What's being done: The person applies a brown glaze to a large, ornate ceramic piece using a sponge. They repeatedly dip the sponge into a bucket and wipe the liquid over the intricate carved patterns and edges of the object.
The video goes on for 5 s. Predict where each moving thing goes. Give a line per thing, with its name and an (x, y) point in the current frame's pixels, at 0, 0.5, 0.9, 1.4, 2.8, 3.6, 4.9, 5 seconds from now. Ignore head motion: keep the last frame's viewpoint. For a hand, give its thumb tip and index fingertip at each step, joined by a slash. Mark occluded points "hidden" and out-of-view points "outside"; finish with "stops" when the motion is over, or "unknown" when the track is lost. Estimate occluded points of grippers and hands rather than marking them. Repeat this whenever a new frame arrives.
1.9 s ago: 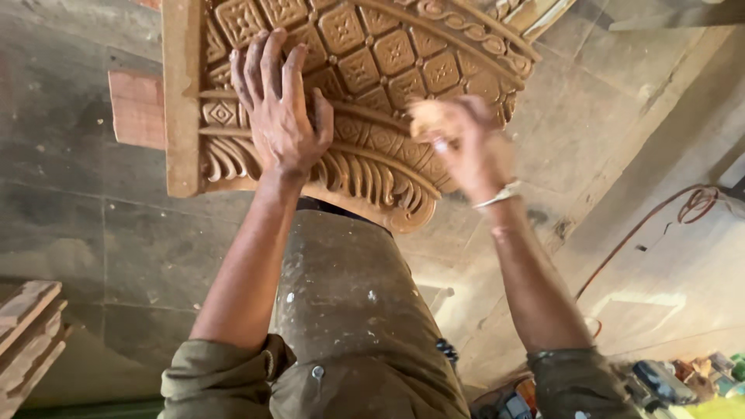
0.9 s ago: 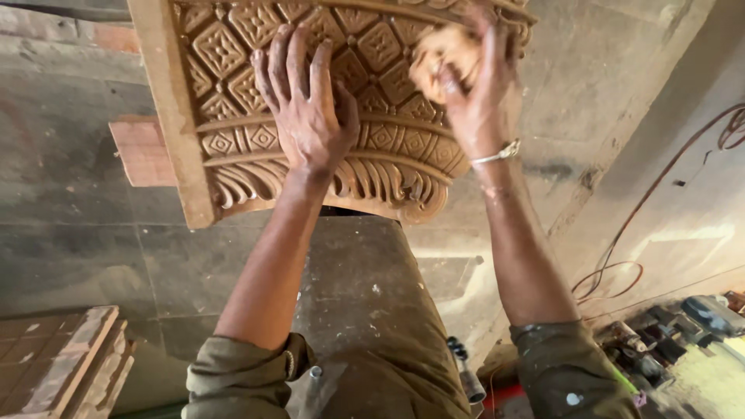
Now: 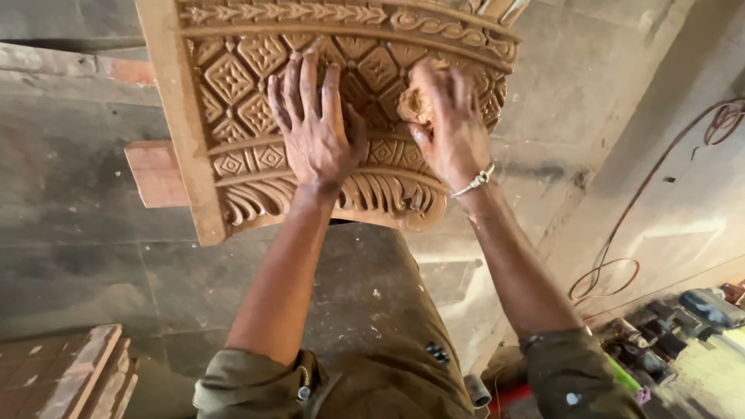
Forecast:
orange-tan sponge: (419, 100) (412, 67) (399, 60) (430, 65) (479, 49) (404, 51) (489, 100) (480, 76)
left hand: (345, 111)/(327, 62) (343, 109)/(322, 61) (348, 112)/(323, 61) (343, 110)/(323, 62) (345, 111)/(321, 61) (352, 112)/(324, 63) (395, 121)/(380, 83) (397, 119)/(381, 80)
right hand: (417, 113)/(434, 62) (392, 82)/(399, 55) (398, 73)/(409, 43) (422, 64)/(429, 28) (458, 54)/(471, 29) (406, 53)/(405, 37) (477, 99)/(483, 81) (470, 84)/(478, 67)

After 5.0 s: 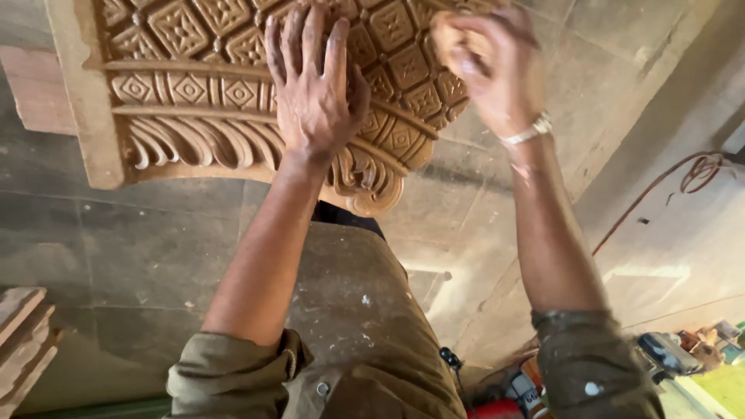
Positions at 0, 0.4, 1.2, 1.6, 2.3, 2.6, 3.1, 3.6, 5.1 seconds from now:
orange-tan sponge: (458, 42) (436, 32) (468, 41) (486, 41) (473, 42) (459, 60) (446, 93) (405, 93) hidden
right hand: (446, 50)/(457, 30) (438, 32)/(446, 18) (463, 44)/(468, 36) (483, 31)/(496, 9) (463, 56)/(456, 43) (463, 72)/(450, 73) (444, 101)/(451, 75) (402, 100)/(409, 81) unknown

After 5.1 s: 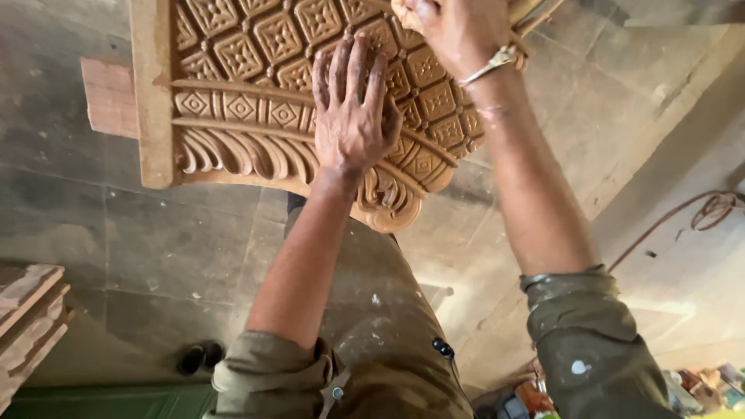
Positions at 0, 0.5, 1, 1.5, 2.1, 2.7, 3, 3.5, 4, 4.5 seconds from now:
orange-tan sponge: hidden (463, 16) (420, 8) outside (468, 37) (523, 53) (464, 57) (498, 60) (552, 61) (469, 28)
left hand: (387, 104)/(375, 48) (390, 108)/(381, 53) stops

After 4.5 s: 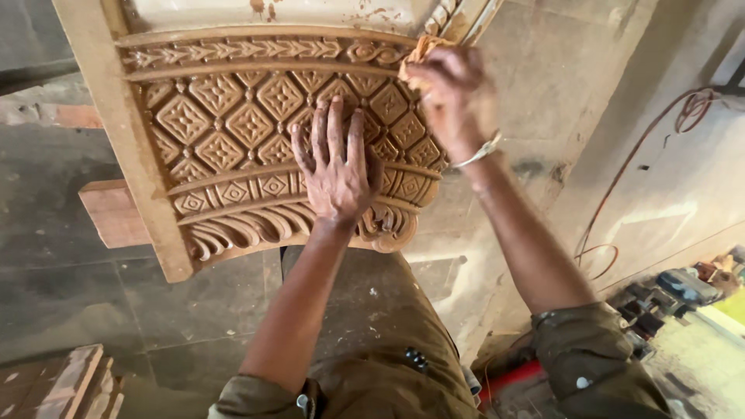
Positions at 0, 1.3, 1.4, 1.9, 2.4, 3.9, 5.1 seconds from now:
orange-tan sponge: (423, 62) (215, 50) (223, 35) (370, 58) (560, 170) hidden outside
left hand: (370, 153)/(354, 109) (372, 162)/(361, 117) (373, 160)/(360, 117) (372, 153)/(340, 113) (407, 198)/(374, 175) outside outside
right hand: (424, 77)/(419, 65) (231, 63)/(210, 40) (217, 45)/(197, 21) (377, 50)/(359, 16) (575, 138)/(536, 144) outside outside

